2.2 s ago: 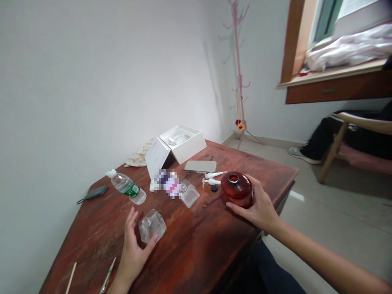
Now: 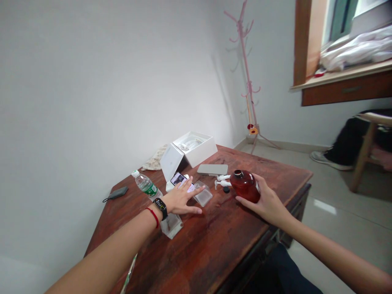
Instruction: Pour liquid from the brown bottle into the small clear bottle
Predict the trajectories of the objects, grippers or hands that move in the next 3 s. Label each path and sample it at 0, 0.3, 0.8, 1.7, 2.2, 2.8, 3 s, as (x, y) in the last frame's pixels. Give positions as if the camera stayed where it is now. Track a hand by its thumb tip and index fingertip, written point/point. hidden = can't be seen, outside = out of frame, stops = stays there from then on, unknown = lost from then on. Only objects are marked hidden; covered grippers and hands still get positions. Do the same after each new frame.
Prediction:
small clear square bottle: (203, 195) (202, 194) (200, 201) (202, 225) stops
left hand: (202, 215)/(205, 187) (202, 220)/(207, 192) (200, 223)/(207, 199) (199, 260)/(208, 230) (202, 276)/(208, 236) (166, 219)/(183, 230) (157, 233)/(175, 241)

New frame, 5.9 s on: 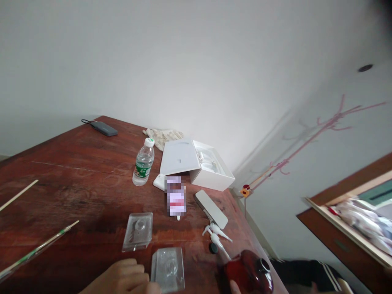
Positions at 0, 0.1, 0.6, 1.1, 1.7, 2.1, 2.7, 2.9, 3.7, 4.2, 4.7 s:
brown bottle: hidden hidden (246, 273) (245, 271) (245, 272) (232, 271) (212, 270) (206, 273) (209, 272) stops
small clear square bottle: (168, 270) (168, 270) (168, 270) (168, 270) (169, 267) (169, 272) (167, 275) (166, 278) stops

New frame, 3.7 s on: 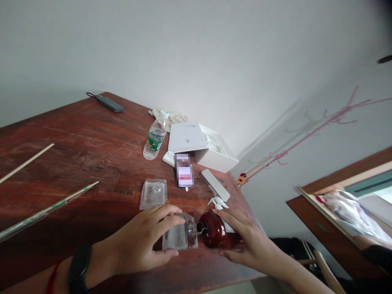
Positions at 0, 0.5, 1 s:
right hand: (224, 251)/(211, 213) (229, 249)/(211, 210) (235, 249)/(211, 209)

